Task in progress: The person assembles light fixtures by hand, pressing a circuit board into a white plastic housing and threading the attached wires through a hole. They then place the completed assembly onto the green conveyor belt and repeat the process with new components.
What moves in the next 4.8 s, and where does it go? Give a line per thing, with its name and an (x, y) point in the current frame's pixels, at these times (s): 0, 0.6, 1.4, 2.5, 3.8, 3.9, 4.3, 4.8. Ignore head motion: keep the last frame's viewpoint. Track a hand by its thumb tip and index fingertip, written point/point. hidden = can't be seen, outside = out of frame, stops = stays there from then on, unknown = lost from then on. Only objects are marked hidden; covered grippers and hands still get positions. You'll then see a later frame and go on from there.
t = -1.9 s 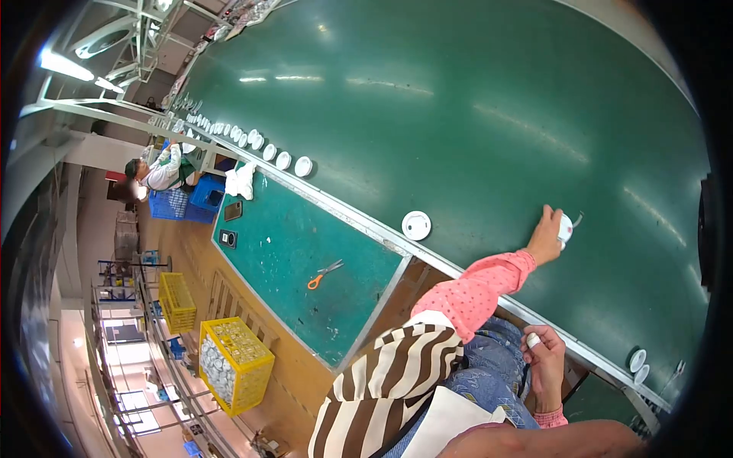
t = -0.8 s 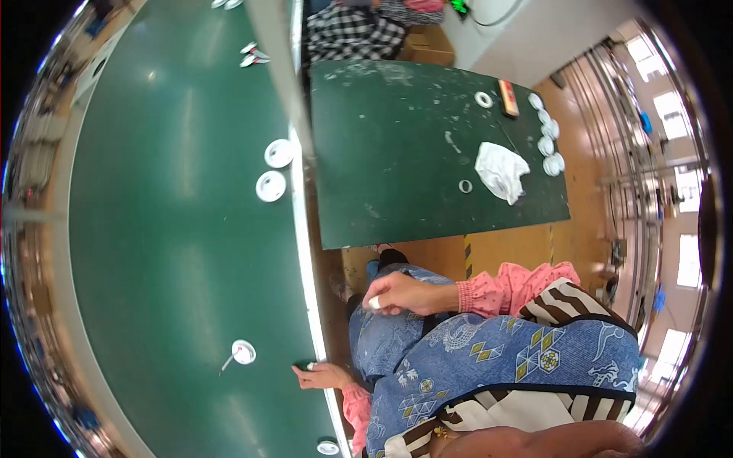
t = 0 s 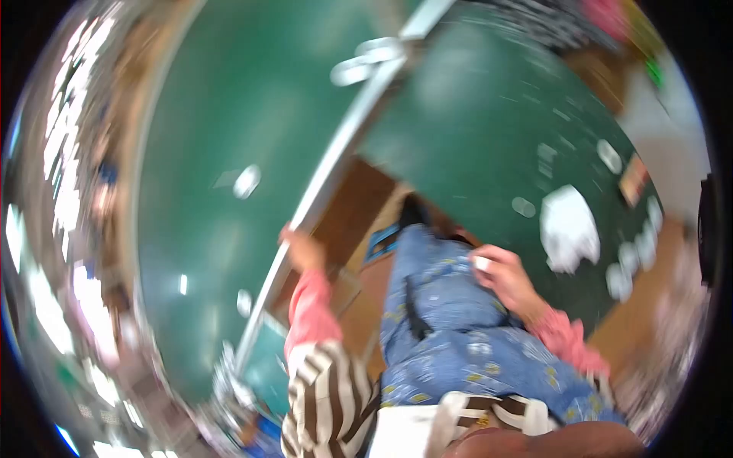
left hand: (312, 240)/(296, 232) (305, 234)/(283, 225) (303, 235)/(284, 225) (272, 257)/(270, 249) (203, 349)/(197, 353) (202, 350)/(196, 355) (200, 342)/(195, 347) (197, 333)/(194, 335)
right hand: (479, 262)/(473, 260) (454, 235)/(446, 231) (289, 239)/(287, 238) (230, 226)/(230, 229) (206, 286)/(197, 290) stops

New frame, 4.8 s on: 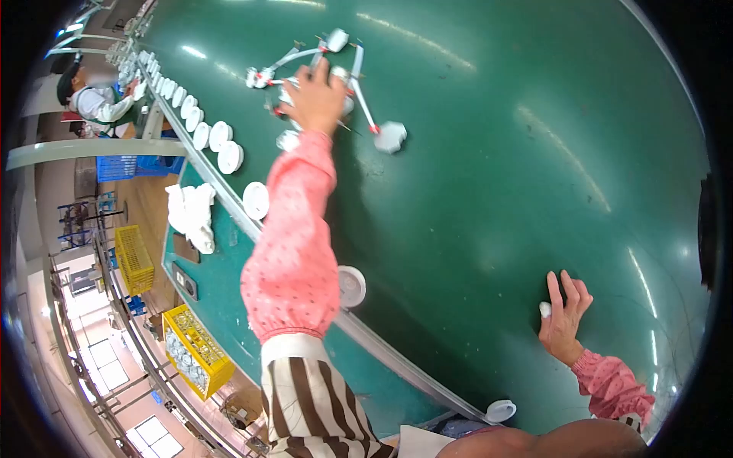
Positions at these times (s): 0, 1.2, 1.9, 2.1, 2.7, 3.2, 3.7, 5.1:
bunch of wired circuit boards: (315, 97) (588, 311) (606, 371) (613, 376) (614, 380) (613, 378) (623, 353) outside
circuit board with white wire: (389, 137) (649, 263) (620, 369) (625, 378) (636, 398) (632, 402) (634, 423) outside
circuit board with white wire: hidden hidden hidden hidden hidden (591, 383) (605, 369) (605, 369)
circuit board with white wire: hidden hidden hidden hidden hidden (587, 380) (599, 362) (599, 362)
circuit board with white wire: hidden hidden hidden hidden (605, 385) (609, 382) (627, 362) (627, 362)
left hand: (335, 79)/(324, 61) (572, 288)/(590, 259) (601, 357)/(619, 348) (591, 374)/(620, 359) (605, 376)/(620, 365) (606, 378)/(627, 361) (620, 353)/(631, 336) outside
right hand: (551, 309)/(553, 277) (609, 286)/(617, 263) (621, 365)/(631, 354) (616, 381)/(633, 363) (624, 386)/(631, 380) (628, 392)/(630, 392) (632, 421)/(631, 423) outside

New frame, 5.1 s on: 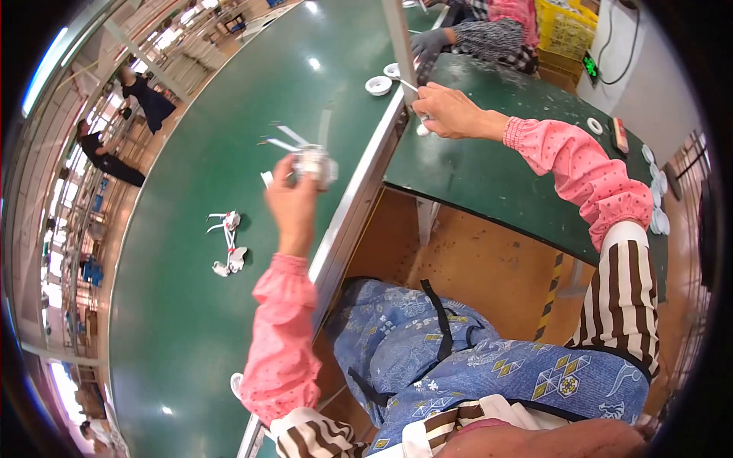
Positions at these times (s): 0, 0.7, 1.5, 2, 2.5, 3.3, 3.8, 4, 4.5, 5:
bunch of wired circuit boards: (313, 166) (477, 142) stops
circuit board with white wire: (433, 108) (493, 121) stops
circuit board with white wire: (220, 269) (220, 269) (220, 269) (220, 269) (220, 269) (256, 314) (287, 320) (296, 324) (308, 327) (307, 314)
left hand: (311, 170)/(303, 152) (472, 153)/(455, 126) (267, 302)/(267, 293) (276, 301)/(271, 287) (221, 285)/(212, 263) (247, 327)/(241, 323) (254, 346)/(257, 327) (278, 339)/(288, 338) (291, 343)/(285, 337) (293, 365)/(287, 353)
right hand: (429, 124)/(429, 117) (497, 116)/(480, 104) (448, 307)/(446, 310) (447, 302)/(447, 306) (415, 270)/(415, 275) (254, 320)/(246, 316) (287, 312)/(275, 324) (294, 320)/(279, 323) (290, 325)/(293, 324) (291, 321)/(292, 316)

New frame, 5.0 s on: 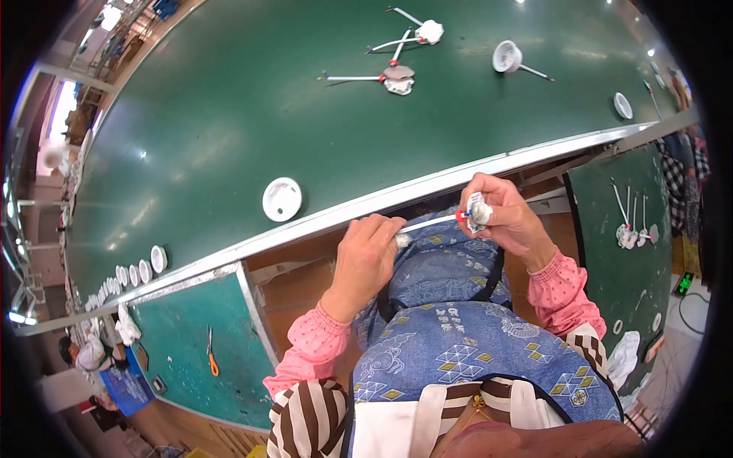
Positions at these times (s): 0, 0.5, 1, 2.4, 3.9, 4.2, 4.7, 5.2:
round white plastic housing: (282, 199) (282, 199) (282, 199) (413, 180) (436, 196) (444, 201) (440, 208) (441, 207)
circuit board with white wire: (475, 213) (445, 206) (468, 169) (417, 192) (442, 200) (450, 205) stops
left hand: (391, 240)/(402, 224) (360, 234)/(359, 226) (288, 223)/(256, 183) (420, 205)/(406, 144) (438, 238)/(417, 148) (439, 230)/(418, 156) (437, 231)/(441, 210) (426, 225)/(438, 220)
right hand: (480, 214)/(468, 204) (435, 206)/(430, 195) (460, 159)/(460, 159) (435, 192)/(425, 180) (462, 211)/(452, 198) (473, 216)/(457, 208) (477, 214)/(465, 208) (474, 219)/(460, 203)

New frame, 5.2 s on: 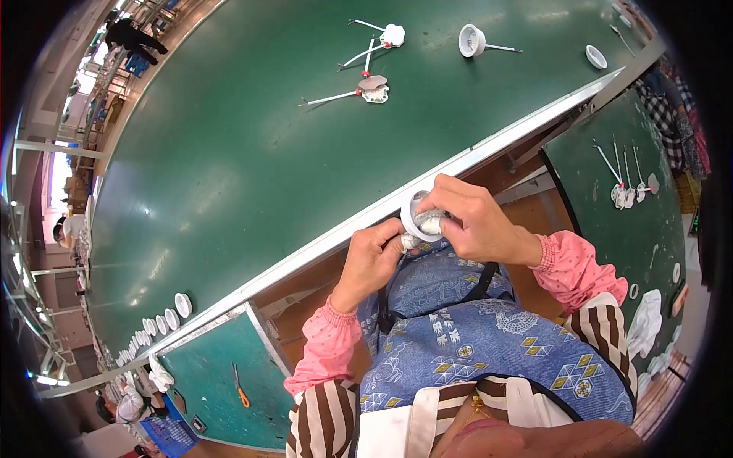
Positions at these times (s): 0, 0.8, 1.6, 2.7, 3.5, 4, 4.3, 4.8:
round white plastic housing: (421, 215) (427, 240) (415, 225) (380, 221) (384, 222) (392, 223) (392, 214) (391, 221)
circuit board with white wire: (426, 218) hidden hidden (383, 228) (382, 223) (391, 224) (391, 216) (391, 227)
left hand: (405, 237)/(416, 230) (407, 259)/(421, 256) (412, 249)/(424, 251) (392, 244)/(360, 206) (381, 228)/(373, 206) (387, 225)/(379, 202) (385, 222)/(376, 193) (380, 225)/(368, 203)
right hand: (447, 223)/(427, 212) (431, 263)/(402, 233) (403, 223)/(400, 215) (409, 224)/(397, 214) (405, 213)/(388, 193) (409, 212)/(399, 200) (405, 204)/(397, 193) (406, 211)/(396, 200)

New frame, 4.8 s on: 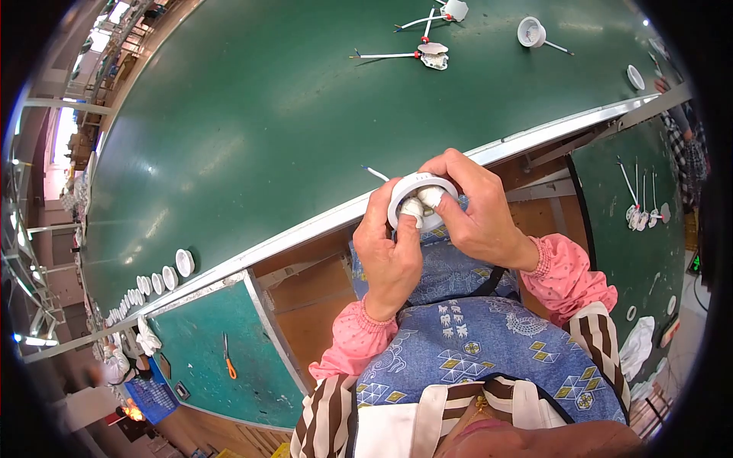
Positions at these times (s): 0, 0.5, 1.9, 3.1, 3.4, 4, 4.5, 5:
round white plastic housing: (421, 202) (462, 161) (449, 200) (417, 178) (406, 180) (439, 167) (446, 163) (461, 162)
circuit board with white wire: (421, 207) (463, 167) hidden (417, 176) (406, 179) hidden hidden hidden
left hand: (409, 204)/(398, 179) (406, 202)/(395, 158) (404, 193)/(426, 184) (379, 172)/(388, 161) (375, 175)/(391, 158) (375, 159)/(387, 152) (410, 171)/(412, 161) (439, 189)/(438, 173)
right hand: (440, 193)/(432, 180) (466, 155)/(462, 143) (443, 166)/(428, 181) (424, 204)/(422, 135) (421, 211)/(415, 134) (457, 173)/(429, 142) (468, 146)/(433, 143) (499, 155)/(443, 130)

